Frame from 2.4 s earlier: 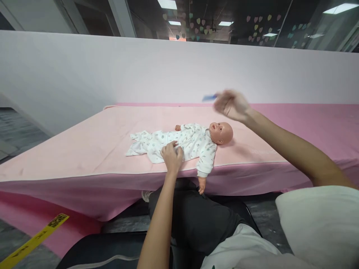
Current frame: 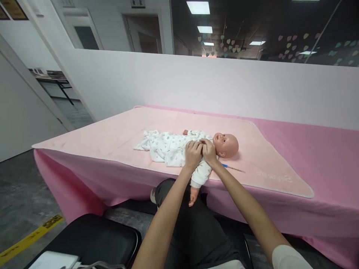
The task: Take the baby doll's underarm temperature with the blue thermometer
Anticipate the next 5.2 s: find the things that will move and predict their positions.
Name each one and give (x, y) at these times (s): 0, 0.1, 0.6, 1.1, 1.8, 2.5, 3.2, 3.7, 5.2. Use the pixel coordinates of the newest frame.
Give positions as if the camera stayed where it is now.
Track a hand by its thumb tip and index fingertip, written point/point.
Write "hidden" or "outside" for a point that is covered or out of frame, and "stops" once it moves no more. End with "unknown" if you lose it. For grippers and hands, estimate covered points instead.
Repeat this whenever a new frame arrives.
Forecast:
left hand: (203, 147)/(205, 147) (203, 147)/(205, 146) (202, 144)/(201, 147) (203, 146)/(202, 152) (201, 145)/(201, 147) (192, 147)/(195, 142) (190, 148)/(193, 146) (191, 148)/(192, 147) (193, 146)/(194, 144)

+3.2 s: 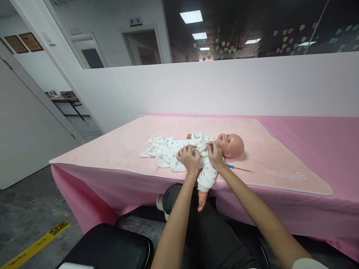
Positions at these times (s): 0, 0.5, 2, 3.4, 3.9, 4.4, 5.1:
left hand: (195, 151)/(197, 149) (195, 150)/(197, 150) (197, 148)/(197, 146) (198, 148)/(197, 147) (197, 148)/(195, 145) (194, 150)/(195, 145) (185, 158)/(188, 153)
right hand: (210, 146)/(207, 145) (205, 149)/(202, 146) (203, 148)/(200, 149) stops

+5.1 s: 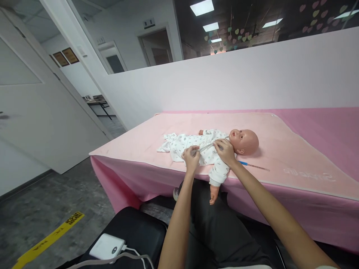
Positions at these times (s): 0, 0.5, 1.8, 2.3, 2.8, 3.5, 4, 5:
blue-tipped thermometer: (253, 166) (253, 166) (253, 166) (253, 166) (253, 166) (253, 167) (225, 135) (228, 136)
left hand: (197, 153)/(200, 149) (196, 151)/(197, 148) (198, 149)/(198, 147) (198, 149)/(199, 146) (195, 148)/(194, 145) (217, 143)/(218, 144) (208, 125)/(208, 125) (207, 150)/(209, 148)
right hand: (215, 144)/(212, 145) (215, 144)/(213, 145) (215, 144)/(213, 145) (215, 144)/(213, 145) (222, 146)/(213, 142) (267, 169)/(265, 170) (231, 134)/(230, 137) (229, 136)/(228, 139)

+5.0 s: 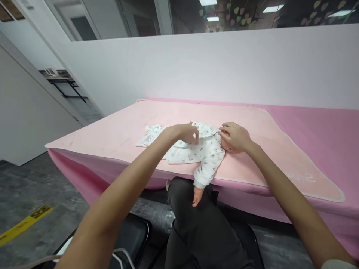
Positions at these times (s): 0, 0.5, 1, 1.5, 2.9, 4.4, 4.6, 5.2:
left hand: (195, 146)/(196, 144) (200, 121)/(197, 125) (196, 122)/(194, 127) stops
right hand: (220, 131)/(219, 134) (244, 123)/(234, 127) (248, 121)/(241, 122) (251, 120)/(240, 122) (243, 124)/(236, 125) (256, 119)/(245, 123) (248, 121)/(240, 126) (247, 121)/(240, 128)

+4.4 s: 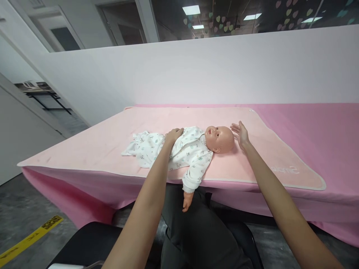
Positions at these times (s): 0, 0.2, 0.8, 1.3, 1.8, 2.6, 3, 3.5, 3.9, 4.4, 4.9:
blue-tipped thermometer: hidden hidden hidden hidden hidden hidden hidden hidden (190, 128) (189, 130) (233, 163)
left hand: (183, 129)/(183, 133) (183, 129)/(183, 133) (183, 129)/(183, 133) (183, 128)/(183, 132) (183, 129)/(182, 132) (190, 131)/(190, 124) (188, 130)/(190, 129) (186, 129)/(188, 131) (192, 133)/(191, 139) (192, 135)/(194, 136) (201, 144)/(204, 142)
right hand: (240, 121)/(231, 125) (231, 123)/(225, 129) (231, 123)/(227, 130) (225, 130)/(221, 127) (227, 126)/(223, 128) (226, 126)/(220, 129) (218, 131)/(215, 131) (197, 133)/(196, 135) (211, 129)/(205, 134) (211, 130)/(206, 134) (242, 163)/(240, 159)

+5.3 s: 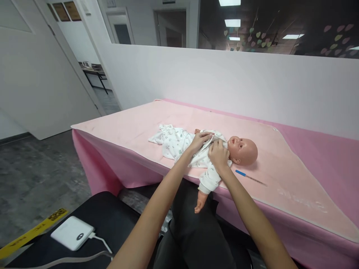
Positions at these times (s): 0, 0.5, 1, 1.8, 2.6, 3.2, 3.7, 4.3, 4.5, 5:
left hand: (213, 135)/(214, 134) (217, 146)/(220, 146) (218, 146)/(219, 143) (216, 145)/(218, 140) (215, 145)/(216, 141) (215, 145)/(217, 142) (216, 144)/(217, 142) (218, 148)/(220, 144) (218, 148)/(220, 144) (208, 149)/(210, 144)
right hand: (214, 144)/(213, 144) (219, 147)/(215, 144) (219, 148)/(214, 144) (217, 147)/(215, 141) (217, 147)/(218, 142) (218, 148)/(219, 142) stops

